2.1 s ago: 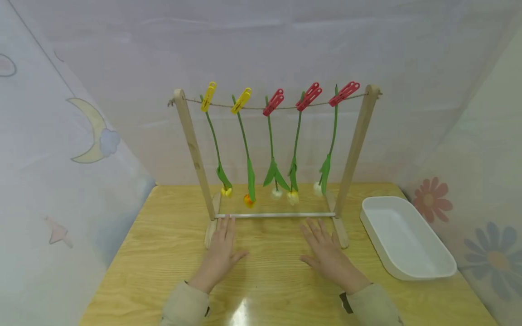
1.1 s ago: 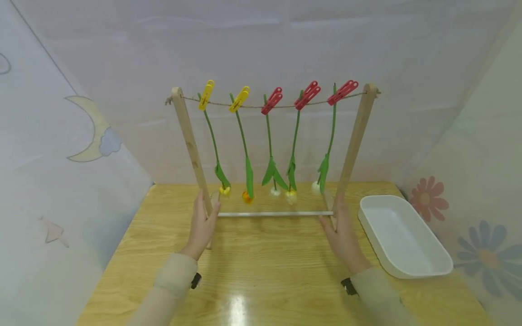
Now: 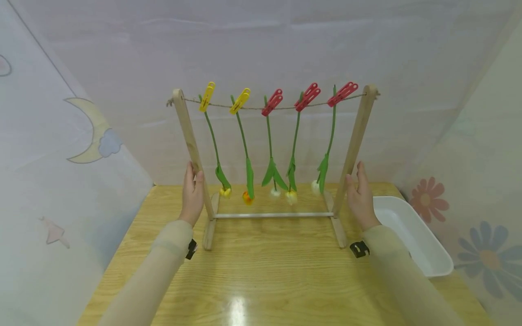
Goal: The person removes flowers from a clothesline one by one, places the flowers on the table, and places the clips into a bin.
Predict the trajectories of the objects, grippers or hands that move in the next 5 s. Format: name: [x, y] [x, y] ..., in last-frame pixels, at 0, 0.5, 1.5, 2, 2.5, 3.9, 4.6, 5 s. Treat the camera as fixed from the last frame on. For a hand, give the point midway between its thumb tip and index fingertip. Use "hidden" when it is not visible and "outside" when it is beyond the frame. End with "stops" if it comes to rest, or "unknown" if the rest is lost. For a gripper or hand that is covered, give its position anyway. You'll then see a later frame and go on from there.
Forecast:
right hand: [362, 167] [361, 163] [353, 165] stops

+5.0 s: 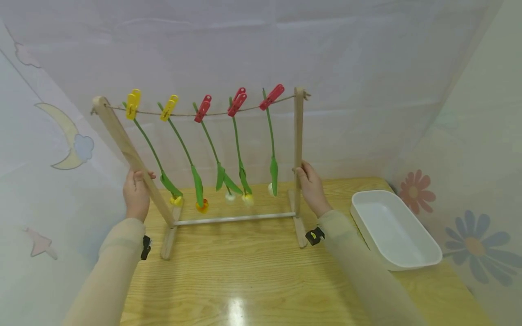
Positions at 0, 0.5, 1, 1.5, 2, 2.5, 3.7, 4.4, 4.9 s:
wooden clothesline rack: [235, 218] [237, 218] [239, 218] [240, 218] [243, 217] stops
left hand: [147, 168] [147, 168] [147, 169] [147, 169] [147, 169] [147, 169] [147, 168] [139, 186] [140, 184]

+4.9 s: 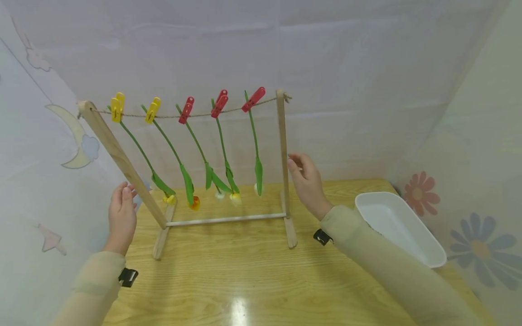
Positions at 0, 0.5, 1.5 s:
left hand: [127, 184] [131, 170] [130, 155]
right hand: [293, 158] [268, 150] [200, 126]

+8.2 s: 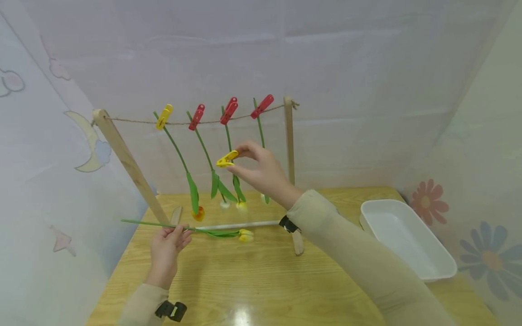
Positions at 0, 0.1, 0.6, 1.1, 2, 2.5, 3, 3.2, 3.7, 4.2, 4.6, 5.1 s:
yellow tulip: [191, 229] [193, 229] [198, 232] [206, 233] [219, 236] [225, 238] [228, 237] stops
yellow clothespin: [227, 159] [230, 161] [246, 165] [260, 174] [282, 183] [292, 186] [308, 189] [313, 190] [325, 193] [337, 199] [345, 203] [357, 206]
left hand: [186, 227] [187, 227] [191, 230] [200, 231] [215, 235] [221, 237] stops
right hand: [235, 160] [237, 161] [255, 166] [269, 175] [293, 184] [303, 187] [320, 188] [325, 189] [337, 194] [349, 201] [358, 204] [369, 208]

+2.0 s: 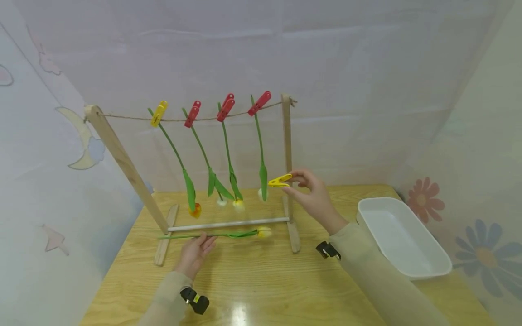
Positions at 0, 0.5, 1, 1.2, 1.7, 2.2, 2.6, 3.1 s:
yellow tulip: [216, 235] [222, 237] [225, 236] stops
yellow clothespin: [280, 181] [289, 184] [306, 187] [311, 188] [323, 192] [335, 197] [343, 201] [354, 204]
right hand: [291, 183] [301, 185] [318, 186] [323, 187] [334, 192] [347, 199] [355, 203] [367, 206]

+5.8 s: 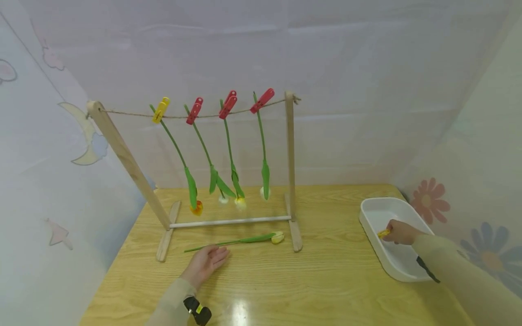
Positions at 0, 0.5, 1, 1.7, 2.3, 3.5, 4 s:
left hand: [219, 247] [212, 249] [206, 247] [194, 236] [185, 218] [180, 189] [180, 174]

